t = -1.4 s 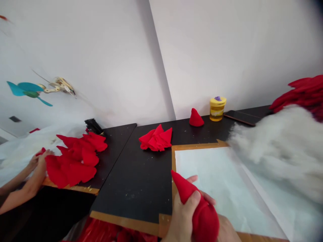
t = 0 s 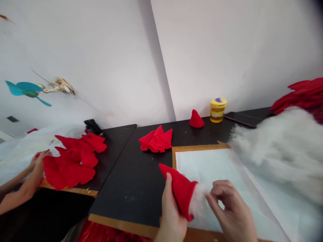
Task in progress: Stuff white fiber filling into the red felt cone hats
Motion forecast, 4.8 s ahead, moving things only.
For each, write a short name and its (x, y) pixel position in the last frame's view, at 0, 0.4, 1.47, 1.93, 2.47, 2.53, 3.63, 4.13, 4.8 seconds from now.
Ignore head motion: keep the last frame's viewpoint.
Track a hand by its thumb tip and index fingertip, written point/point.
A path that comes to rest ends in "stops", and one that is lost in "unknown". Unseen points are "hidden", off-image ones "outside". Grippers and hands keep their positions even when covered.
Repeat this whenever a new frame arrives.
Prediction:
red felt cone hat with white filling: (182, 190) (184, 190) (188, 196) (196, 198) (188, 195) (181, 189) (196, 186) (199, 193) (194, 191)
left hand: (170, 173)/(179, 174) (179, 181)/(178, 174) (202, 201)/(194, 188) (203, 201)/(190, 178) (178, 182)/(182, 175) (172, 176)/(179, 173) (191, 191)/(182, 175) (192, 197)/(195, 191) (189, 202)/(191, 192)
right hand: (210, 191)/(212, 197) (194, 216)/(185, 204) (196, 214)/(183, 215) unknown

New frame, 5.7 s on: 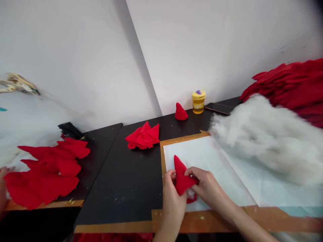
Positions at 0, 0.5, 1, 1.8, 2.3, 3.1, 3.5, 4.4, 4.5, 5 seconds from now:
red felt cone hat with white filling: (183, 178) (181, 178) (182, 181) (178, 182) (179, 181) (178, 183) (176, 184) (179, 185) (177, 185) (172, 188)
left hand: (184, 188)/(177, 172) (176, 189)/(173, 173) (178, 193)/(178, 180) (167, 198)/(172, 187) (171, 192)/(178, 187) (169, 196)/(175, 189) (165, 205)/(174, 196) (177, 183)/(170, 166) (177, 184)/(168, 166) (166, 209)/(169, 191)
right hand: (196, 184)/(187, 179) (197, 186)/(187, 172) (195, 186)/(193, 182) (194, 191)/(186, 181) (195, 192)/(191, 188) (189, 193)/(187, 186) (196, 195)/(186, 191) (201, 204)/(192, 199) (202, 202)/(192, 200) (193, 187)/(177, 183)

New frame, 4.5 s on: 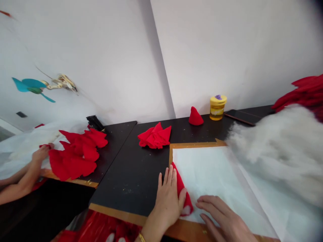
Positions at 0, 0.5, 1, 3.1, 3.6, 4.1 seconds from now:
red felt cone hat with white filling: (182, 190) (176, 192) (174, 190) (190, 197) (186, 197) (188, 195)
left hand: (182, 189)/(176, 169) (168, 209)/(173, 193) (169, 207)/(176, 200) (194, 199)/(181, 173) (187, 197)/(178, 174) (174, 187)/(179, 172)
right hand: (207, 214)/(197, 209) (199, 196)/(182, 188) (187, 190)/(178, 182) unknown

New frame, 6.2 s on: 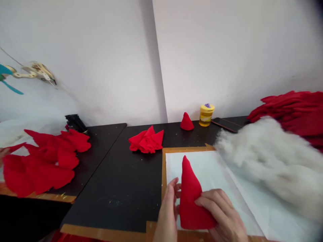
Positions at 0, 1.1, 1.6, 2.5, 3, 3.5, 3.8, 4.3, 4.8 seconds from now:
red felt cone hat with white filling: (192, 197) (194, 212) (192, 201) (191, 218) (186, 191) (198, 171) (197, 172) (180, 179) (180, 179)
right hand: (207, 206)/(196, 206) (193, 195)/(192, 196) (196, 186)/(190, 181) (197, 204)/(193, 204) (209, 185)/(199, 169) (215, 184)/(210, 180) (217, 182)/(211, 180) (198, 202)/(185, 192) (201, 214)/(189, 206)

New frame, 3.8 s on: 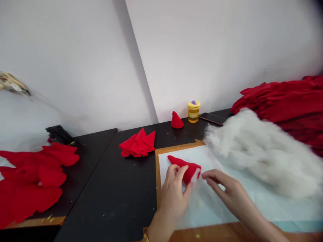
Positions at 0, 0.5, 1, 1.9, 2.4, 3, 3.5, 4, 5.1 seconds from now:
red felt cone hat with white filling: (188, 169) (173, 179) (173, 179) (171, 182) (171, 185) (165, 184) (165, 189) (173, 188) (178, 186)
left hand: (189, 182)/(188, 166) (165, 206)/(170, 202) (186, 191)/(184, 172) (159, 173)/(160, 166) (180, 189)/(168, 167) (174, 184)/(168, 169) (151, 174)/(167, 170) (162, 178)/(170, 172) (178, 202)/(175, 191)
right hand: (207, 177)/(201, 175) (191, 199)/(177, 192) (194, 210)/(183, 205) (189, 187)/(184, 188) (190, 189)/(185, 176) (194, 171)/(187, 153) (180, 206)/(179, 173) (183, 184)/(190, 189) (190, 195)/(191, 195)

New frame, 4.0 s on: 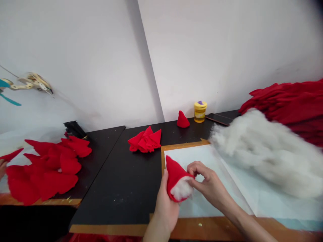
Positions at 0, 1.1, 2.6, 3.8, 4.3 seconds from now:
red felt cone hat with white filling: (178, 179) (182, 180) (178, 180) (170, 193) hidden
left hand: (168, 170)/(175, 167) (182, 194)/(179, 184) (182, 204)/(190, 195) (163, 181)/(160, 170) unknown
right hand: (187, 176)/(193, 181) (193, 188)/(194, 188) (185, 177)/(178, 176) (199, 189)/(192, 181) unknown

